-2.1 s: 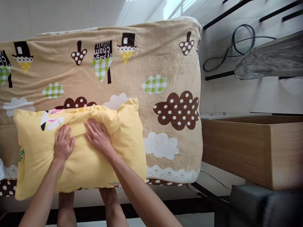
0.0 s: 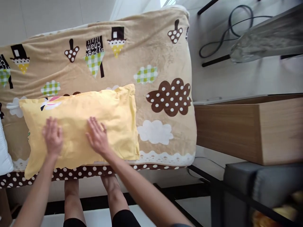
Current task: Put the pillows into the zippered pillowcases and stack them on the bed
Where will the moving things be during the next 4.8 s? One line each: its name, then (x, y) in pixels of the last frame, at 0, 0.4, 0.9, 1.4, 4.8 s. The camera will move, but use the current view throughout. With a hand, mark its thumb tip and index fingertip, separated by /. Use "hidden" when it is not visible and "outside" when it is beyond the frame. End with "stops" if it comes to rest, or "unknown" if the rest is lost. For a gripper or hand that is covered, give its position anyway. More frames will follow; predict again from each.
pillow in yellow pillowcase: (80, 129) (84, 129) (82, 129) (81, 128) outside
left hand: (61, 127)/(55, 117) (48, 142)/(38, 137) (38, 159)/(37, 156) (45, 128)/(40, 117) unknown
right hand: (89, 130)/(89, 117) (117, 142)/(119, 133) (127, 152)/(128, 151) (114, 117)/(118, 107) unknown

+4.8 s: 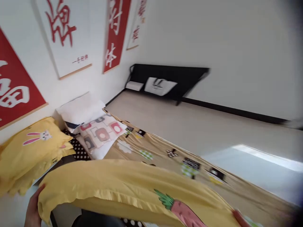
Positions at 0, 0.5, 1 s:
pillow in yellow pillowcase: (135, 192) (24, 137) (34, 143)
left hand: (55, 186)/(59, 181) outside (3, 168)/outside

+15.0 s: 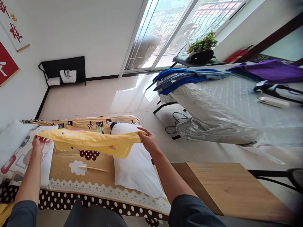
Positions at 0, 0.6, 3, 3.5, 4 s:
yellow zippered pillowcase: (90, 141) (88, 146) (95, 156) stops
white pillow with dark corner: (135, 163) (135, 163) (151, 187) (148, 191) (119, 159)
left hand: (42, 135)/(40, 134) (46, 161)/(46, 161) (131, 164)/(126, 162) (129, 196)/(127, 196) (88, 179)/(88, 179)
right hand: (137, 133)/(137, 128) (124, 162)/(126, 161) (162, 171)/(166, 172) (138, 179)/(139, 178) (99, 160)/(99, 151)

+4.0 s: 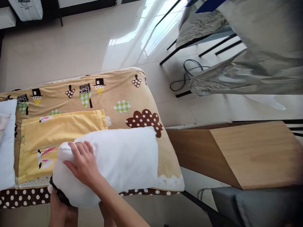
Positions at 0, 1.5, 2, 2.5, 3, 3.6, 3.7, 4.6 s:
yellow zippered pillowcase: (59, 134) (51, 127) (48, 125) (54, 125) (59, 120) (59, 121) (58, 122) (64, 124)
white pillow with dark corner: (108, 164) (66, 145) (70, 144) (82, 145) (88, 143) (91, 144) (93, 145) (88, 144)
left hand: (61, 180)/(62, 177) (56, 162)/(56, 156) (46, 173)/(50, 169) (39, 152)/(42, 152) (37, 151)/(40, 144) (44, 163)/(43, 164) (43, 163)/(42, 163) (49, 158)/(50, 158)
right hand: (67, 165)/(68, 145) (51, 152)/(49, 151) (52, 151)/(50, 149) (51, 154)/(48, 152) (49, 149)/(47, 148) (47, 150)/(45, 146) (46, 152)/(45, 150) (56, 158)/(53, 139)

